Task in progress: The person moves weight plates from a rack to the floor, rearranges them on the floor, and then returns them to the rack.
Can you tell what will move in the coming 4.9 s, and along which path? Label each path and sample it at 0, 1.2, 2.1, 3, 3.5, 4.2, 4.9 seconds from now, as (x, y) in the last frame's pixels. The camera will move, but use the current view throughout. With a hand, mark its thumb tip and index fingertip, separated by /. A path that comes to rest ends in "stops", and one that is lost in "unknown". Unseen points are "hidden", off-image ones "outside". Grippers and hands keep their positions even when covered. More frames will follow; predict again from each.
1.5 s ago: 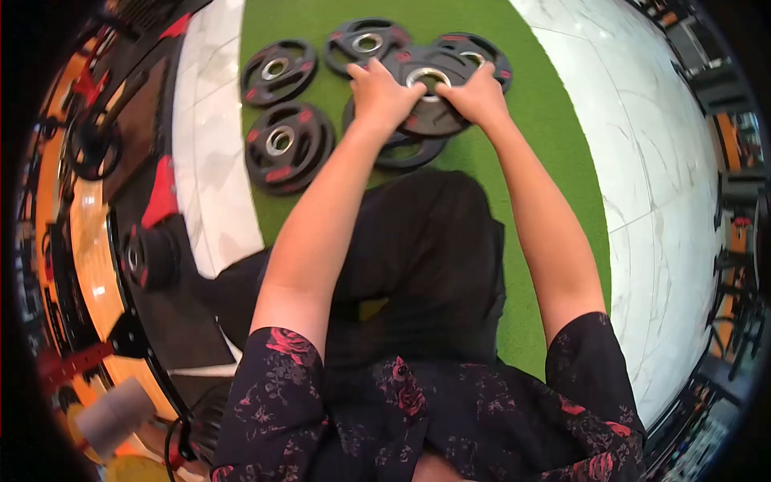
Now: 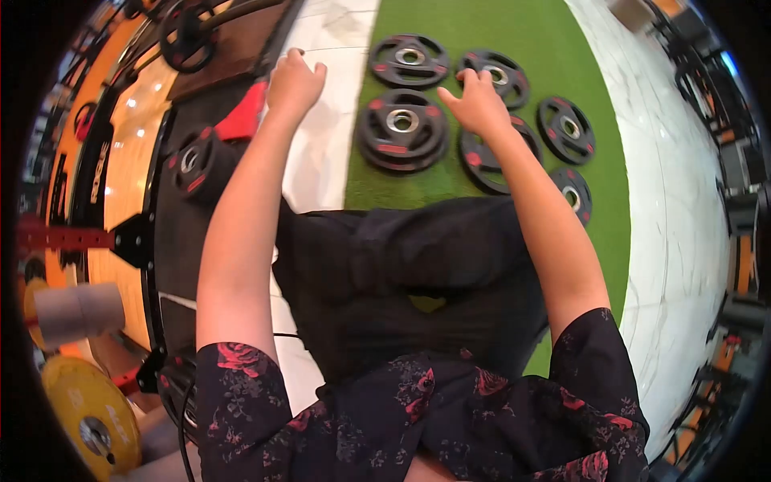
black three-grip weight plate: (190, 160) (194, 162) (234, 116) (576, 196) stops
left hand: (320, 62)/(297, 52) (189, 166)/(164, 175) (226, 121)/(185, 117) (580, 193)/(572, 156) (571, 195)/(570, 164) (566, 181)/(558, 157) (527, 149)/(516, 125)
right hand: (441, 91)/(467, 77) (196, 160)/(213, 124) (242, 115)/(279, 67) (586, 202)/(605, 203) (580, 203)/(598, 205) (586, 199)/(607, 200) (573, 159)/(596, 154)

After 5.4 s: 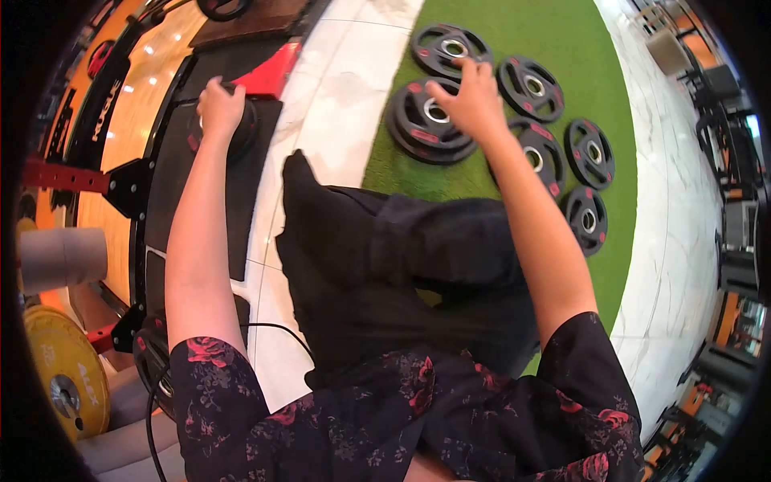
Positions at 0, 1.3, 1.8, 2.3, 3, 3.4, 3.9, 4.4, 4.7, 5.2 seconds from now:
black three-grip weight plate: (587, 221) (587, 221) (587, 221) (587, 221) (587, 221) (586, 222) (585, 224) (618, 243) stops
small solid black weight plate: (217, 124) (291, 74) (604, 180) (587, 310) (582, 303) stops
left hand: (240, 84)/(217, 77) (277, 76)/(238, 74) (608, 172)/(587, 145) (587, 306)/(581, 279) (589, 286)/(584, 271) (590, 217)/(589, 191) (587, 223)/(581, 192) (622, 239)/(620, 217) (613, 233)/(620, 210) (587, 173)/(584, 152)
right hand: (430, 87)/(460, 60) (301, 69)/(339, 64) (615, 191)/(621, 197) (595, 314)/(597, 327) (587, 306)/(594, 319) (600, 241)/(604, 246) (598, 249)/(603, 246) (623, 266)/(626, 266) (621, 264)/(629, 262) (620, 250)/(631, 250)

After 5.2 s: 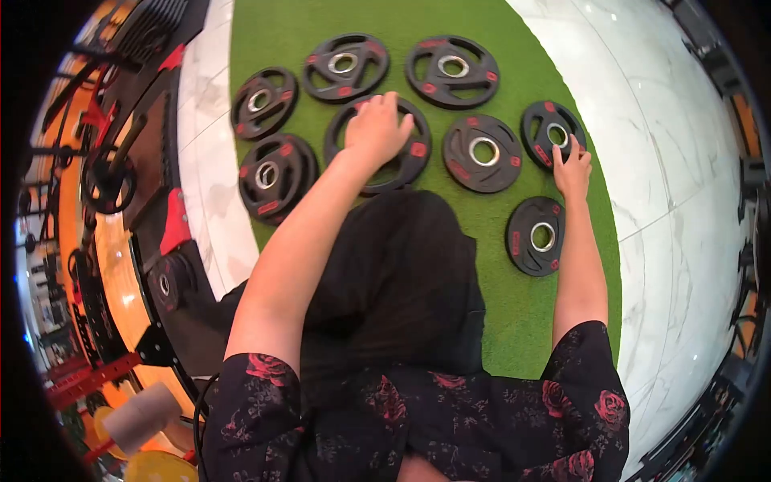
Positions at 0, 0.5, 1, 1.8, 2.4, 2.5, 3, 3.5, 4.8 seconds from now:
small solid black weight plate: (165, 284) (165, 284) (168, 282) (173, 283) (216, 168) (254, 142) (370, 92) (376, 88) (376, 88)
left hand: (408, 118)/(392, 99) (165, 228)/(154, 224) (164, 288)/(152, 295) (172, 289)/(158, 301) (210, 175)/(181, 169) (246, 149)/(215, 139) (361, 97)/(334, 76) (240, 121)/(214, 118) (175, 285)/(165, 297)
right hand: (555, 147)/(574, 136) (217, 150)/(229, 110) (169, 281)/(164, 249) (172, 283)/(166, 257) (215, 167)/(229, 122) (257, 139)/(279, 97) (377, 90)/(404, 70) (296, 94)/(304, 67) (174, 279)/(170, 252)

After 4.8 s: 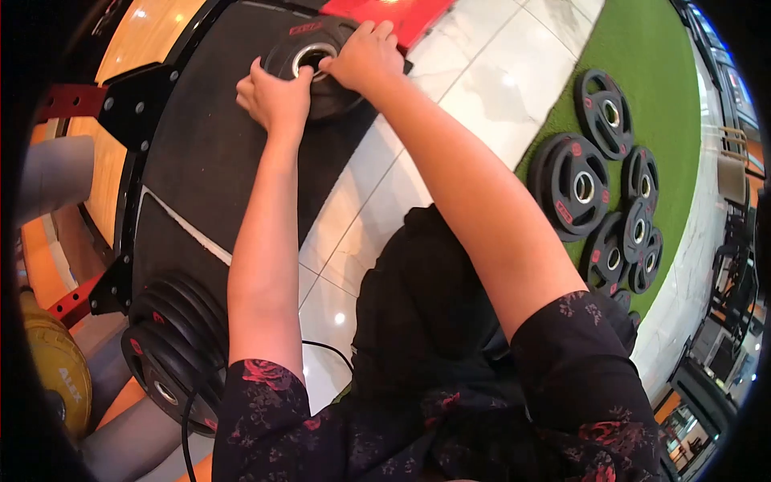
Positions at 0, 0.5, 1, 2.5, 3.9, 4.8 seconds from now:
small solid black weight plate: (313, 64) (490, 75) (642, 166) (629, 176) stops
small solid black weight plate: hidden (331, 66) (331, 66) (331, 66) (669, 177) (633, 305)
left hand: (304, 68)/(256, 59) (472, 66)/(428, 13) (639, 159)/(631, 121) (380, 1)/outside (655, 145)/(636, 85) (633, 299)/(639, 278)
right hand: (322, 63)/(371, 31) (506, 84)/(548, 77) (644, 173)/(650, 179) (530, 39)/(573, 22) (672, 188)/(683, 183) (630, 308)/(635, 314)

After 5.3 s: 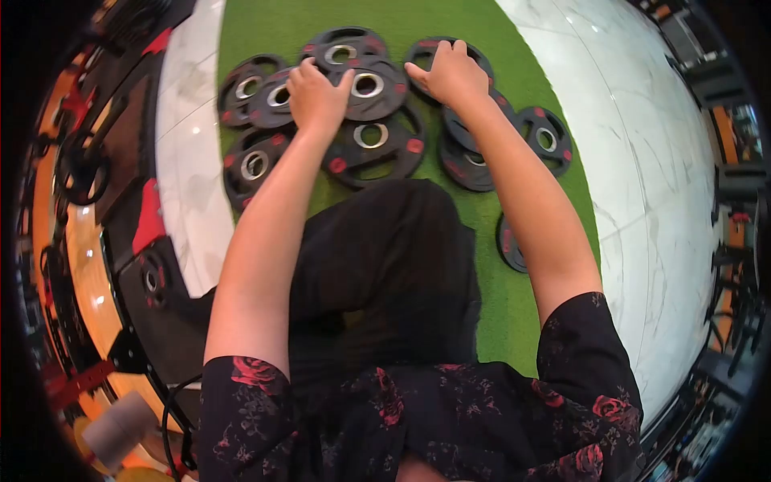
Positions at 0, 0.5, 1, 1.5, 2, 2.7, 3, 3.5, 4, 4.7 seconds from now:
black three-grip weight plate: (152, 280) (152, 280) (154, 279) (172, 284) (151, 180) (516, 197) (510, 187) (512, 179) stops
left hand: (351, 73)/(309, 60) (122, 275)/(109, 291) (155, 282)/(145, 300) (167, 290)/(155, 304) (141, 187)/(114, 187) (512, 195)/(488, 158) (504, 184)/(487, 147) (506, 172)/(487, 140) (455, 130)/(424, 90) (248, 188)/(210, 173)
right hand: (408, 69)/(447, 55) (144, 238)/(148, 200) (154, 278)/(149, 248) (171, 283)/(167, 256) (142, 190)/(172, 123) (530, 204)/(560, 196) (521, 191)/(551, 184) (526, 181)/(555, 173) (531, 160)/(557, 142) (387, 156)/(419, 117)

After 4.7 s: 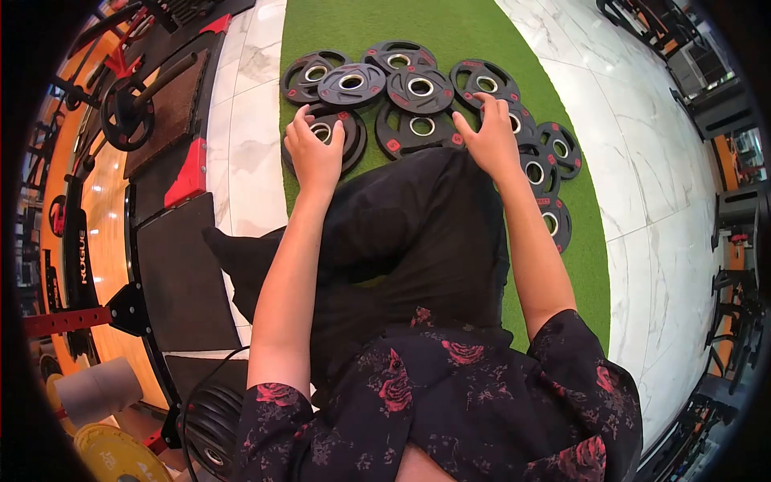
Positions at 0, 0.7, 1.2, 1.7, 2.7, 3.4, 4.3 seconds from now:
small solid black weight plate: (352, 83) (350, 82) (354, 87) (353, 86) (352, 84) (254, 116) (181, 233)
left hand: (340, 125)/(307, 107) (329, 87)/(298, 78) (348, 86)/(318, 80) (345, 87)/(317, 80) (346, 87)/(317, 79) (251, 118)/(224, 113) (183, 239)/(166, 239)
right hand: (458, 117)/(480, 97) (365, 74)/(391, 57) (357, 82)/(381, 67) (358, 84)/(384, 71) (356, 85)/(383, 71) (264, 117)/(287, 91) (188, 233)/(191, 205)

